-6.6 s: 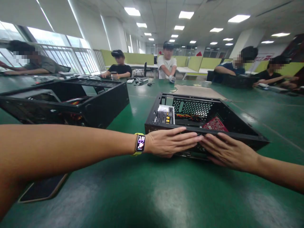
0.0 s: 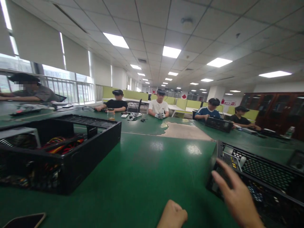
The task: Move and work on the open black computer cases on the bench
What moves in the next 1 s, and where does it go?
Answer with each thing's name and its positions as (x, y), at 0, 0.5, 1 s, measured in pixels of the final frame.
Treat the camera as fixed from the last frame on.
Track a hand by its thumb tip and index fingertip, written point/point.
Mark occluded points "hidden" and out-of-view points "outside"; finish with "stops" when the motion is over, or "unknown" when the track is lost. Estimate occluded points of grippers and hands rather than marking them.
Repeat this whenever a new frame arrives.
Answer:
open black computer case: (259, 184) (255, 189) (251, 194)
left hand: (184, 215)/(179, 217) (184, 218)/(180, 218) (196, 153)/(187, 160)

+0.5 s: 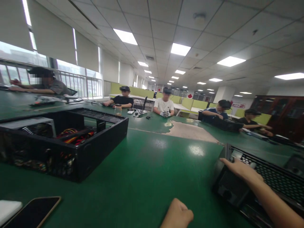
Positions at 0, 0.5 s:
open black computer case: outside (263, 202)
left hand: (188, 216)/(184, 216) (207, 154)/(198, 160)

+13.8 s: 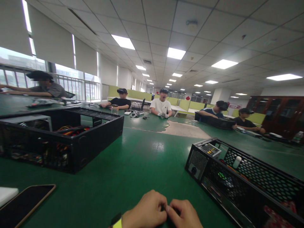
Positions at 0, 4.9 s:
open black computer case with red card: (247, 184) (196, 191)
left hand: (163, 214)/(164, 218) (176, 179)/(173, 171)
right hand: (167, 208)/(169, 218) (197, 146)/(200, 150)

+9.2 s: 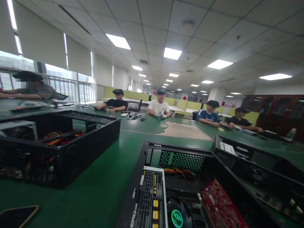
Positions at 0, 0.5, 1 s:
open black computer case with red card: (190, 193) (174, 143) (169, 121)

